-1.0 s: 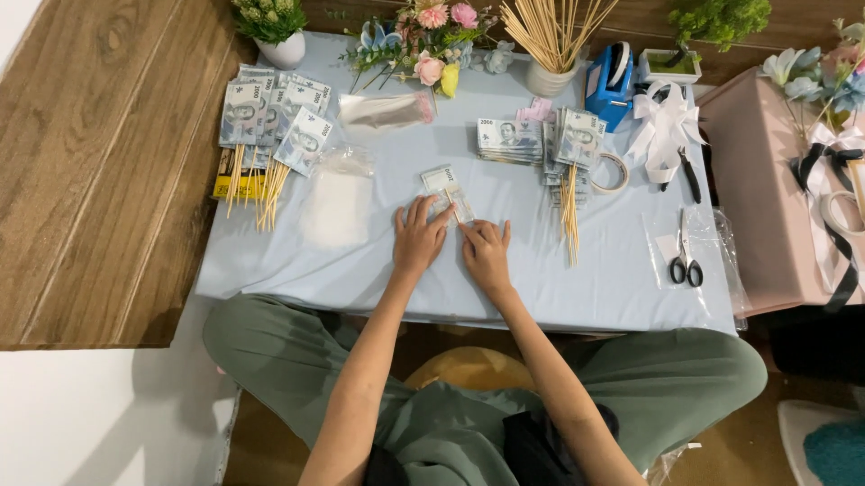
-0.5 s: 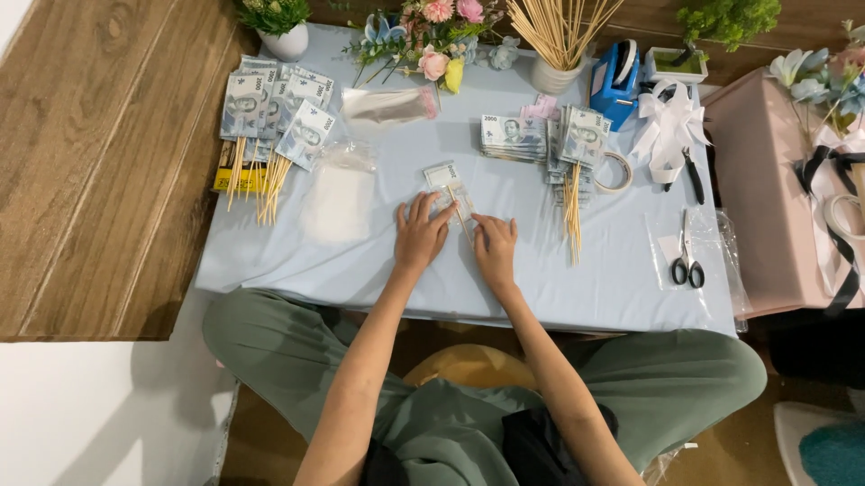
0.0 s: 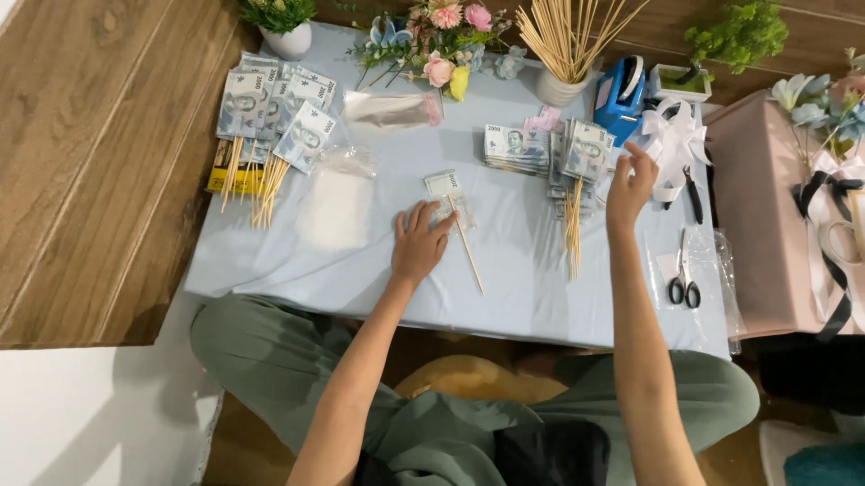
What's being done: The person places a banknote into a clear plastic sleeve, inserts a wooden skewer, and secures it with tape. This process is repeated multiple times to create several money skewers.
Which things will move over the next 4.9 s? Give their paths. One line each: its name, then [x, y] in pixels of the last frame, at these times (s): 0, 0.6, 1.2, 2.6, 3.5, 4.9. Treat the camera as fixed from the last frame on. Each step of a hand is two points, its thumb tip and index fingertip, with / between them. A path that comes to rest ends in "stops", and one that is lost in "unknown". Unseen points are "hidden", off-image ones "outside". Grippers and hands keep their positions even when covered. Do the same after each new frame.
right hand: [625, 156]/[626, 143] [628, 109]/[621, 120] [629, 129]/[639, 141] [457, 201]/[434, 165] [446, 207]/[441, 166] [620, 114]/[625, 118]

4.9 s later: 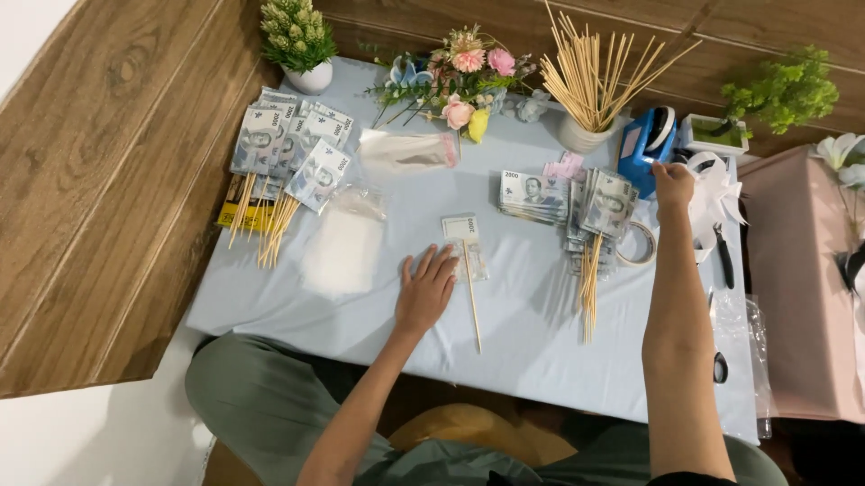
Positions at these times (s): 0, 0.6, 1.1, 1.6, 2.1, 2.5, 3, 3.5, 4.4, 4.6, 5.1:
sleeved banknote with wooden skewer: [465, 250] [465, 250] [465, 250] [465, 250] [465, 250] [465, 250] [465, 250] [465, 250] [468, 250] [462, 250] [615, 192]
left hand: [454, 277]/[456, 261] [450, 275]/[454, 260] [448, 274]/[456, 261] [475, 294]/[460, 262] [474, 295]/[464, 265] [473, 295]/[463, 275] [472, 294]/[464, 275] [465, 288]/[465, 275] [439, 272]/[444, 256] [440, 273]/[442, 251] [443, 272]/[442, 248]
right hand: [650, 161]/[655, 165] [659, 180]/[666, 200] [660, 216]/[658, 209] [497, 269]/[488, 260] [479, 272]/[467, 231] [473, 280]/[466, 234] [476, 279]/[482, 235] [471, 272]/[482, 228] [478, 316]/[487, 314] [484, 317]/[489, 312] [598, 253]/[602, 255]

